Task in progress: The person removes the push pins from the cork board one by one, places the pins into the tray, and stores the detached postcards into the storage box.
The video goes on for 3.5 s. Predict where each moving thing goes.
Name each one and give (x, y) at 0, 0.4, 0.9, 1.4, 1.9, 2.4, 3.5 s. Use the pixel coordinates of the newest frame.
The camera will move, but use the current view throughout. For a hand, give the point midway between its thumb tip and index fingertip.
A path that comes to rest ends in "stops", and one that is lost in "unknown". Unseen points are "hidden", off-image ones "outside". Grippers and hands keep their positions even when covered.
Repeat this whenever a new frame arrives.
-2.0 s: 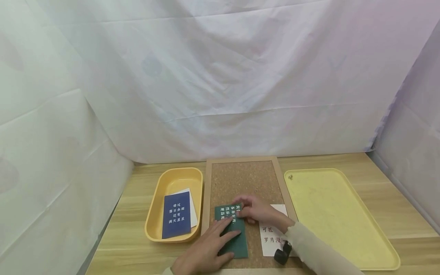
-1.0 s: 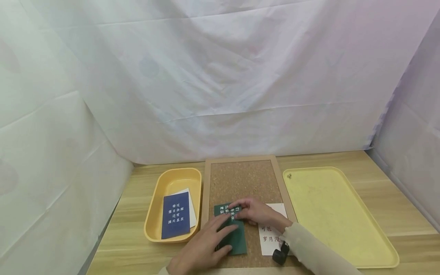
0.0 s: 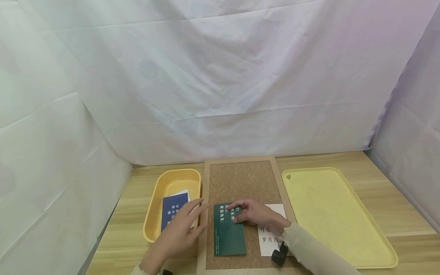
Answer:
left hand: (209, 217) (188, 207) (172, 203) (159, 202) (155, 201) (156, 204) unknown

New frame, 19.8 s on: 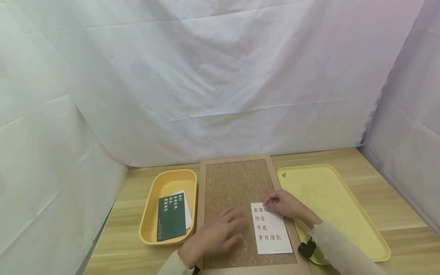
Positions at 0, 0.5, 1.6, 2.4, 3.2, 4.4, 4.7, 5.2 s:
small metal push pin: (265, 206) (264, 206) (265, 206) (265, 206) (265, 206) (267, 200) (271, 197) (275, 193)
left hand: (245, 230) (258, 237) unknown
right hand: (267, 209) (267, 209) (267, 209) (268, 210) (268, 209) (270, 203) (274, 199) (278, 196)

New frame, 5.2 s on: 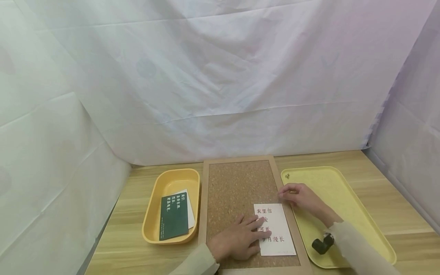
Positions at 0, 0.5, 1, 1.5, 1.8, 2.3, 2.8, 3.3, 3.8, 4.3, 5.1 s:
small metal push pin: (279, 195) (282, 192) (285, 190) (287, 187) (289, 185) (291, 180) stops
right hand: (282, 197) (286, 194) (289, 192) (291, 189) (292, 186) (294, 180) (295, 178) (294, 178) (294, 178) (295, 178) (291, 187)

